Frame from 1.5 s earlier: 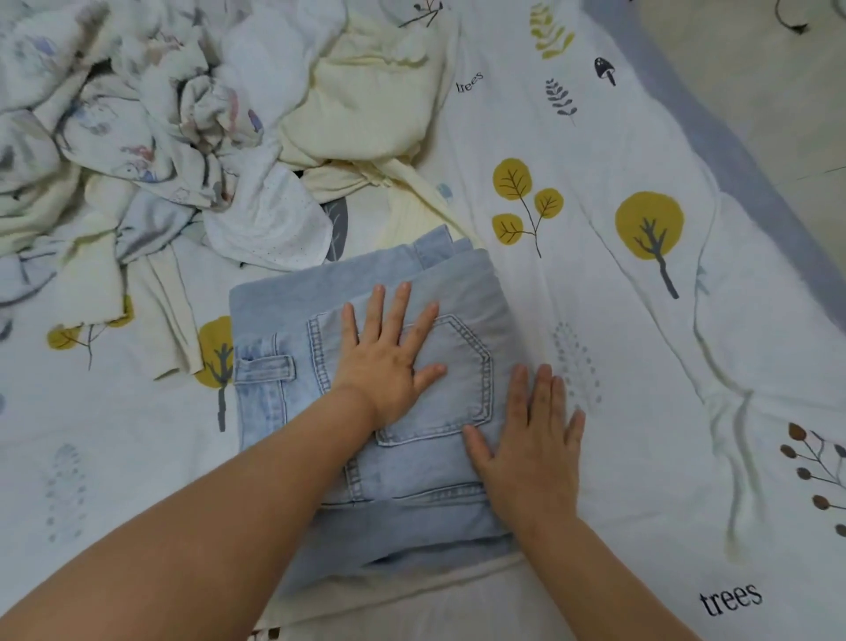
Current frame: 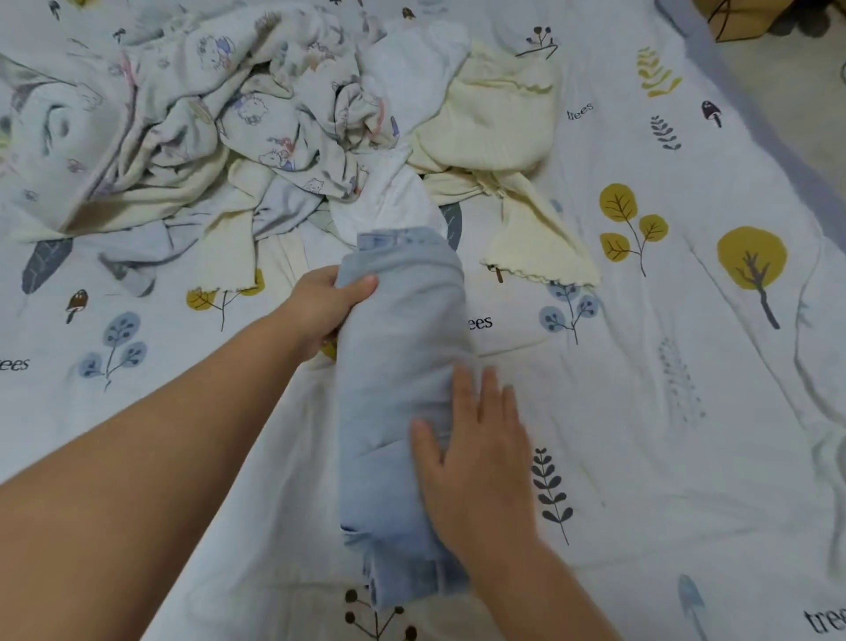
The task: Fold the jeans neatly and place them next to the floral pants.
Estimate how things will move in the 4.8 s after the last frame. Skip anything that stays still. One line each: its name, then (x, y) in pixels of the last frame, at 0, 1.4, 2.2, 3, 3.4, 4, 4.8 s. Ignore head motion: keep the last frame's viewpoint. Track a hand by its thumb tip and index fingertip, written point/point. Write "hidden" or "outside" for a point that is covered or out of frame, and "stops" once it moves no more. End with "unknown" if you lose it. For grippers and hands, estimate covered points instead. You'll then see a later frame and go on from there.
light blue jeans: (403, 410) (399, 419) (397, 406) (364, 395) (383, 414) (391, 423) hidden
left hand: (377, 278)/(375, 278) (427, 244)/(417, 244) (378, 282)/(355, 249) (361, 310)/(331, 268) (380, 341)/(350, 290) (397, 403)/(331, 350) unknown
right hand: (408, 413)/(455, 345) (469, 500)/(475, 531) (333, 540)/(337, 462) (357, 435)/(362, 386) (402, 415)/(441, 350) (397, 414)/(451, 351) unknown

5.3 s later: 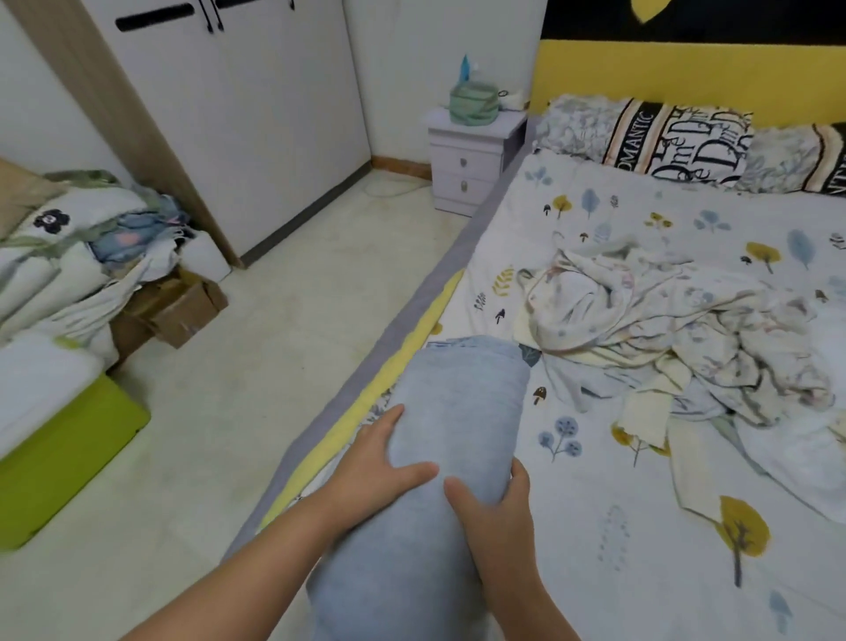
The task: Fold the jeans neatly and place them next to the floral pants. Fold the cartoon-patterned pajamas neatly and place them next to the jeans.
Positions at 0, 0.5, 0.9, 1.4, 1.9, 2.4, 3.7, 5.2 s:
light blue jeans: (434, 496) (385, 478) (393, 474) (389, 480) (379, 397) stops
cartoon-patterned pajama top: (615, 304) (615, 304) (615, 304) (615, 304) (615, 304) (615, 304) (615, 304) (775, 337)
left hand: (436, 464)/(401, 397) (384, 426)/(369, 380) (375, 422)/(378, 390) (368, 449)/(365, 413) (382, 429)/(397, 419) (646, 476)/(650, 463) (729, 381)/(723, 372) outside
right hand: (445, 478)/(497, 446) (386, 436)/(429, 425) (386, 451)/(421, 419) (374, 458)/(398, 425) (426, 492)/(428, 472) (701, 615)/(681, 578) outside/(838, 410) (798, 353)/(800, 308)

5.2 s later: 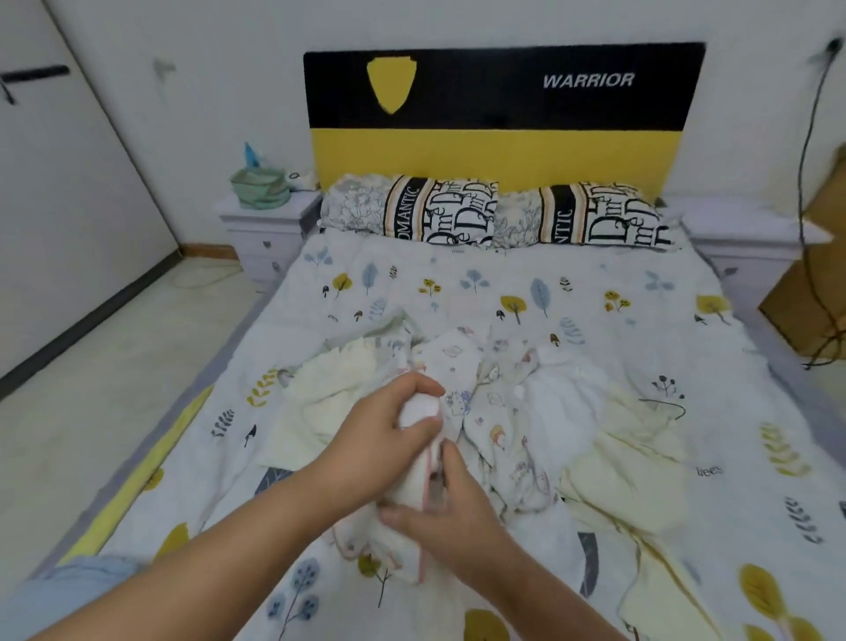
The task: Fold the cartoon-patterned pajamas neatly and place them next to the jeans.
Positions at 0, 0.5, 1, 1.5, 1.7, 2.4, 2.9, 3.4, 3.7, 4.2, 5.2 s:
cartoon-patterned pajama top: (410, 456) (528, 537) outside outside outside outside outside outside hidden hidden outside
left hand: (440, 414)/(450, 398) (485, 446)/(459, 396) unknown
right hand: (375, 508)/(400, 432) (682, 390)/(573, 299) unknown

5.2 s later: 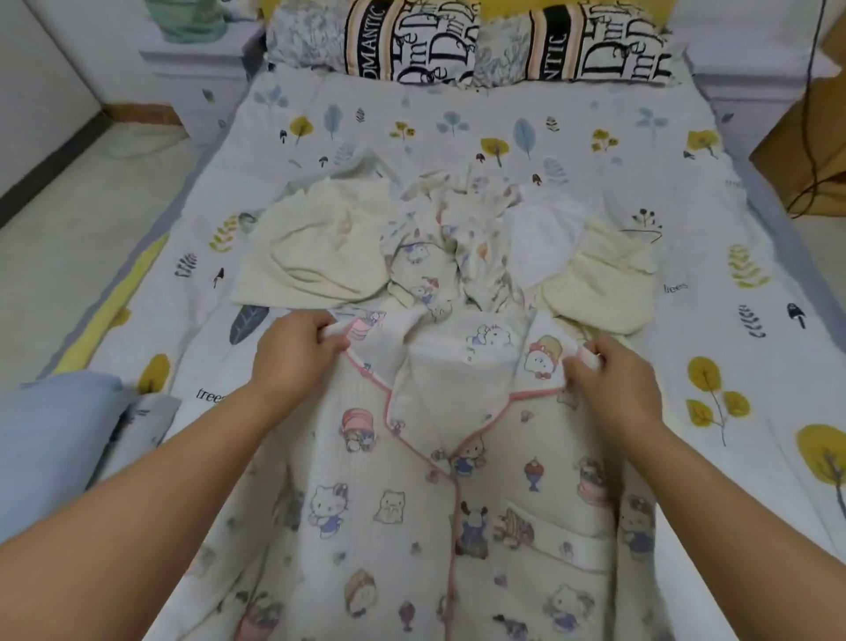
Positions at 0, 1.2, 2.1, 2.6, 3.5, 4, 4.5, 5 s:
cartoon-patterned pajama top: (449, 515) (453, 519) (449, 579) (446, 565) (419, 579) (457, 563) (455, 549) (451, 545)
left hand: (344, 335)/(333, 348) (368, 519)/(359, 471) outside/(263, 592) outside/(233, 634) outside (316, 477)/(340, 428) (332, 394)/(321, 388) (340, 410)/(334, 416)
right hand: (569, 357)/(576, 367) (554, 543)/(563, 498) outside outside (320, 600)/(317, 568) outside outside (475, 639)/(478, 636)

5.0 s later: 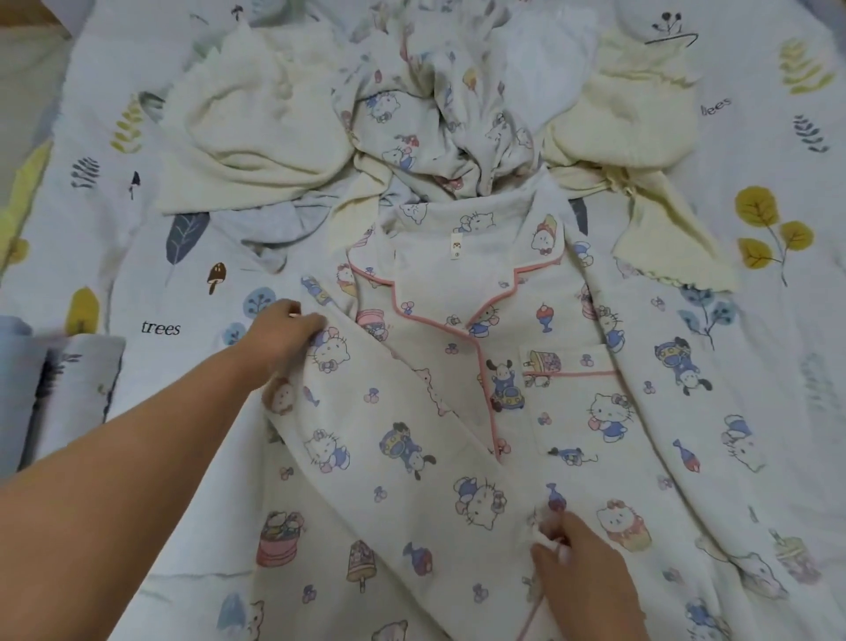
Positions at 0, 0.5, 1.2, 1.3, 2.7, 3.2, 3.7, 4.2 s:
cartoon-patterned pajama top: (482, 443) (483, 437) (498, 462) (510, 464) (492, 464) (482, 440) (481, 446) (477, 458)
left hand: (322, 316)/(315, 325) (307, 253)/(286, 244) (450, 440)/(443, 416) (489, 470)/(487, 448) (477, 568)/(410, 510) (325, 509)/(315, 526) (315, 513)/(291, 497) (358, 540)/(334, 518)
right hand: (525, 534)/(529, 531) (552, 557)/(593, 513) (661, 517)/(681, 462) (711, 504)/(763, 461) (612, 360)/(601, 347) (590, 261)/(599, 244) (577, 359)/(595, 315) (686, 428)/(685, 429)

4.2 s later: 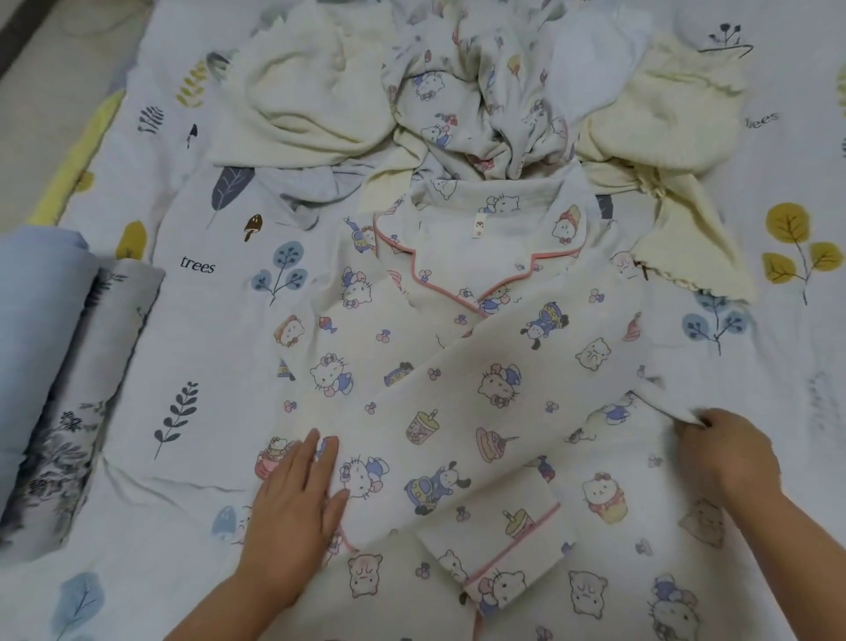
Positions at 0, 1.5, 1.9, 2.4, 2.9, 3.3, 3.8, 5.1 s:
cartoon-patterned pajama top: (469, 423) (476, 442) (495, 350) (478, 317) (487, 261) (477, 287) (479, 281) (470, 413)
left hand: (347, 472)/(328, 458) (210, 585)/(214, 561) (237, 246)/(258, 245) (305, 270)/(269, 266) (276, 194)/(280, 210) (467, 294)/(456, 244) (437, 294)/(425, 247) (409, 323)/(417, 297)
right hand: (680, 425)/(679, 427) outside/(769, 592) (803, 297)/(798, 288) (666, 301)/(689, 295) (735, 230)/(719, 248) (464, 299)/(482, 249) (522, 289)/(548, 233) (534, 325)/(529, 300)

